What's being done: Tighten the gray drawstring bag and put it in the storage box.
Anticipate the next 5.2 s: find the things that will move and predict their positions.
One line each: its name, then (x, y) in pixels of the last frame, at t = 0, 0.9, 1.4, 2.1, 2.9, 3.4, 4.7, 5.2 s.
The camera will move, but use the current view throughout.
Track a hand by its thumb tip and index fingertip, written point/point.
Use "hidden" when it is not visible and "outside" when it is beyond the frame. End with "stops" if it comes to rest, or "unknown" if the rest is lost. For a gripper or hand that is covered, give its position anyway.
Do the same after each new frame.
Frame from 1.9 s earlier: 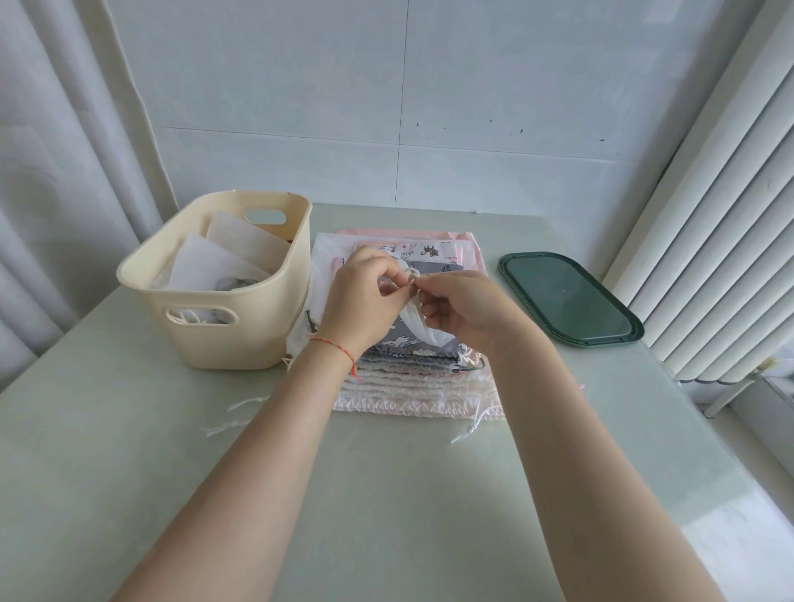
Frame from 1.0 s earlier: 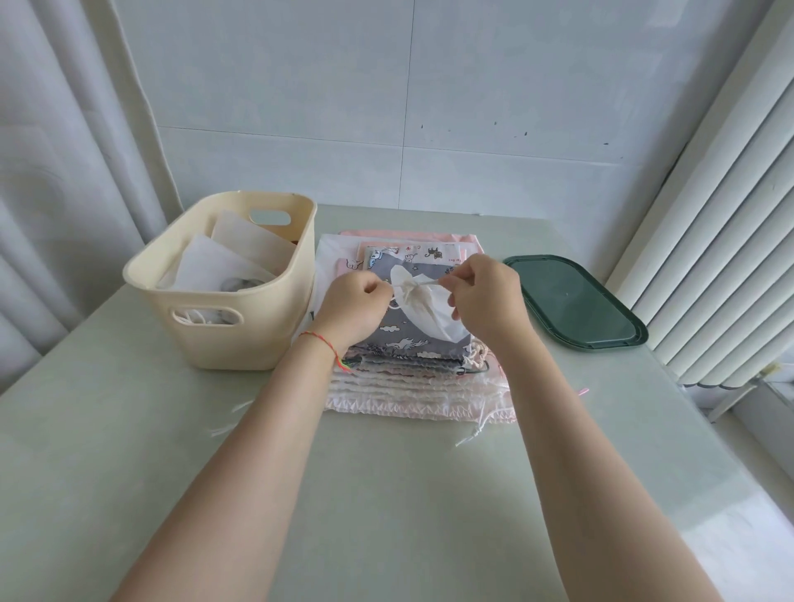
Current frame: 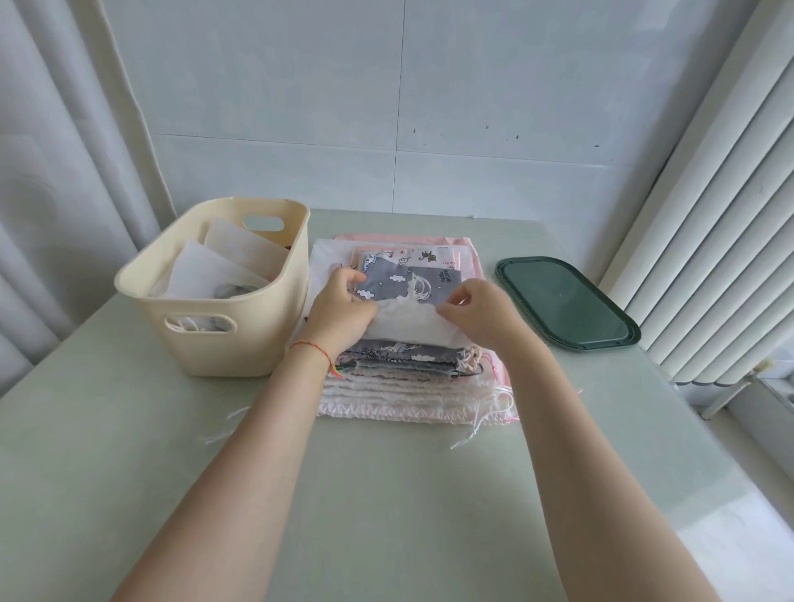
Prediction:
small white translucent drawstring bag: (412, 319) (406, 324) (403, 241) (160, 247) (197, 263) (220, 272) stops
left hand: (368, 302)/(367, 277) (374, 307)/(380, 305) (345, 192)/(352, 176) (150, 213)/(188, 211) (274, 268)/(276, 269) (382, 287)/(387, 301) (337, 283)/(348, 275) (341, 311)/(356, 293)
right hand: (439, 303)/(450, 309) (404, 315)/(420, 307) (416, 213)/(435, 225) (243, 253)/(240, 243) (316, 225)/(300, 222) (401, 365)/(408, 355) (464, 282)/(460, 278) (473, 314)/(464, 288)

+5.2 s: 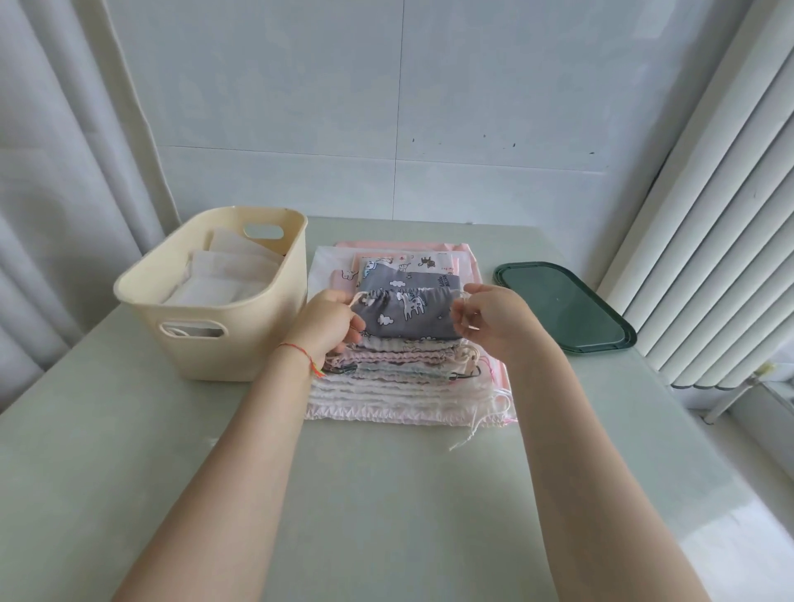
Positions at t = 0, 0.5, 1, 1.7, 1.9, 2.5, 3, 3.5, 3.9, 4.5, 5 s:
gray patterned drawstring bag: (408, 304) (410, 310) (405, 309) (411, 306) (411, 307) (401, 314) (407, 334) (414, 314) (421, 316) (415, 309) (422, 314)
left hand: (341, 316)/(356, 298) (354, 299)/(363, 325) (352, 313)/(354, 319) (366, 290)/(347, 310) (369, 283)/(385, 285) (370, 287)/(374, 309) (394, 263)/(398, 329) (396, 296)/(404, 314) (402, 291)/(409, 301) (404, 301)/(408, 311) (417, 311)/(420, 332)
right hand: (471, 318)/(461, 293) (455, 302)/(460, 324) (443, 317)/(446, 327) (457, 288)/(479, 304) (452, 259)/(445, 276) (423, 294)/(437, 306) (388, 313)/(394, 307) (444, 270)/(428, 283) (434, 271)/(433, 301) (424, 334)/(432, 341) (429, 255)/(406, 244)

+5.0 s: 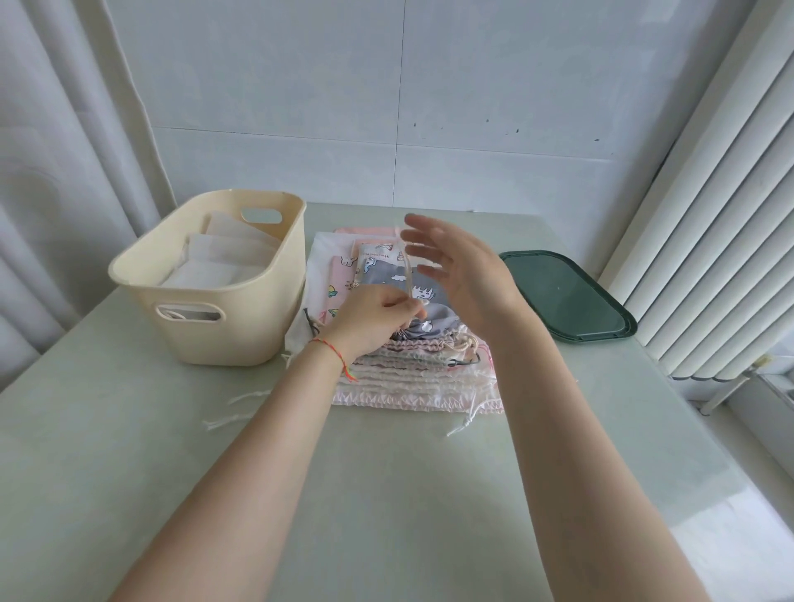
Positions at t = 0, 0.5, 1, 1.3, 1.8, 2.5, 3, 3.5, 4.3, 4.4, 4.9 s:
gray patterned drawstring bag: (422, 302) (412, 315) (415, 314) (417, 305) (416, 312) (409, 316) (411, 315) (411, 311) (415, 316) stops
left hand: (417, 297)/(420, 319) (405, 292)/(406, 316) (394, 294)/(402, 309) (409, 295)/(403, 312) (413, 288)/(416, 306) (394, 291)/(402, 299) (390, 287)/(398, 293) (405, 306)/(400, 289) (403, 295)/(404, 288) (403, 295)/(404, 287) (406, 288)/(407, 292)
right hand: (430, 239)/(406, 228) (413, 302)/(407, 293) (421, 302)/(415, 294) (456, 282)/(439, 274) (418, 299)/(400, 279) (407, 307)/(404, 291) (407, 295)/(417, 307) (424, 303)/(419, 312) (418, 303)/(410, 300) (416, 304)/(404, 294) (411, 301)/(413, 300)

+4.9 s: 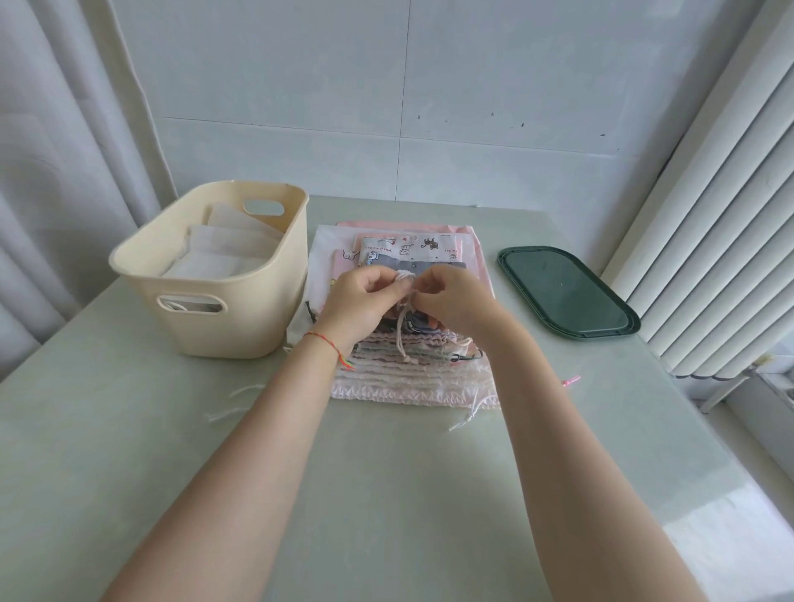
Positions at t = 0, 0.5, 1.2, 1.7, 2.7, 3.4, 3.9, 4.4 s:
gray patterned drawstring bag: (414, 312) (417, 300) (404, 300) (412, 293) (414, 301) (410, 307) (413, 304) (406, 308)
left hand: (409, 282)/(410, 286) (394, 282)/(392, 296) (370, 264)/(376, 278) (414, 299)/(383, 329) (412, 284)/(418, 298) (397, 289)/(401, 307) (394, 288)/(402, 296) (404, 284)/(386, 278)
right hand: (414, 295)/(416, 294) (449, 246)/(443, 252) (414, 314)/(424, 309) (425, 300)/(425, 299) (416, 297)/(432, 318) (407, 297)/(401, 287) (418, 294)/(417, 293) (404, 305)/(412, 293)

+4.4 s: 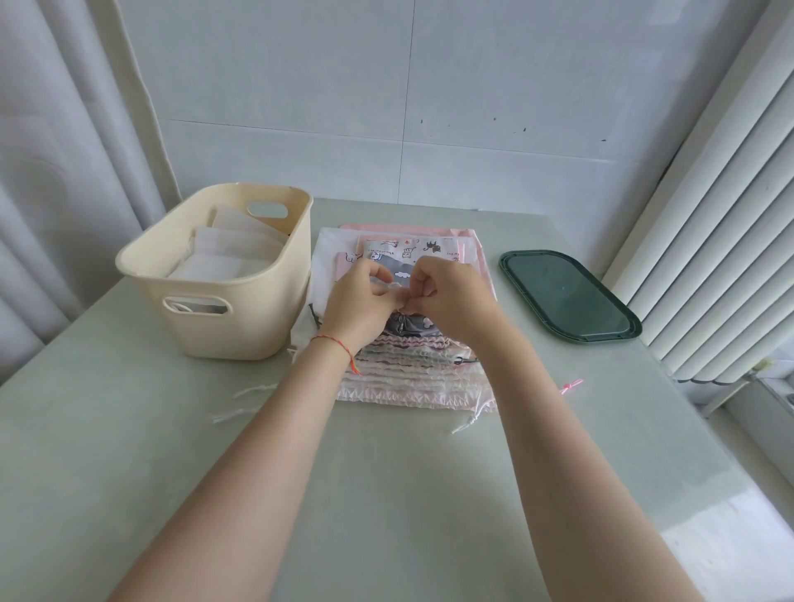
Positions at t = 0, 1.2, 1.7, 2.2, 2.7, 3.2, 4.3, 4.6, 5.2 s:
gray patterned drawstring bag: (409, 310) (414, 309) (413, 306) (414, 305) (413, 302) (419, 310) (410, 302) (428, 307) (426, 306)
left hand: (407, 287)/(390, 281) (406, 293)/(399, 286) (413, 299)/(404, 299) (395, 288)/(390, 310) (386, 294)/(381, 309) (392, 290)/(394, 295) (373, 281)/(376, 266) (406, 293)/(412, 296) (406, 300)/(400, 264)
right hand: (408, 308)/(416, 295) (412, 302)/(411, 312) (412, 298)/(412, 305) (423, 291)/(424, 293) (432, 280)/(434, 282) (420, 279)/(430, 289) (429, 273)/(457, 302) (426, 281)/(441, 292) (419, 293)/(427, 293)

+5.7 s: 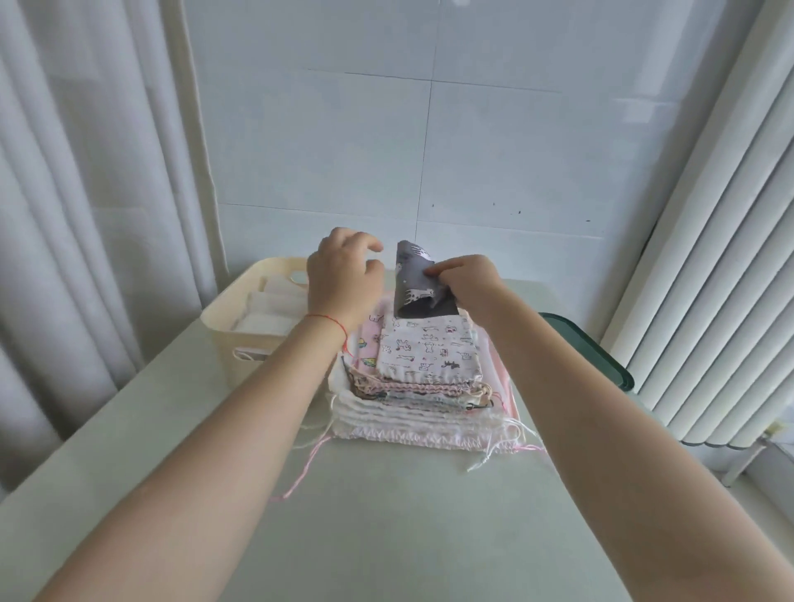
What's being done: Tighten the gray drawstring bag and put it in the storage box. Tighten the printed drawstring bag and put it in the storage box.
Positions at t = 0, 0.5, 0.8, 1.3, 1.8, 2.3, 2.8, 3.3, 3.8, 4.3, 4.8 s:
gray patterned drawstring bag: (422, 285) (289, 295) (270, 310) (290, 326) (277, 311) stops
left hand: (365, 260)/(375, 248) (225, 280)/(245, 284) (262, 312)/(279, 309) (299, 281)/(306, 291) (385, 326)/(378, 342) (384, 367)/(381, 365) (394, 341)/(375, 362) (352, 332)/(353, 351) (420, 328)/(425, 350) (422, 315)/(435, 345) (423, 343)/(430, 359)
right hand: (446, 290)/(424, 279) (323, 286)/(321, 292) (277, 331)/(278, 329) (365, 275)/(347, 278) (421, 386)/(422, 381) (434, 366)/(435, 363) (459, 336)/(484, 364) (505, 344)/(518, 349) (444, 334)/(465, 347) (431, 355)/(429, 333) (466, 321)/(458, 335)

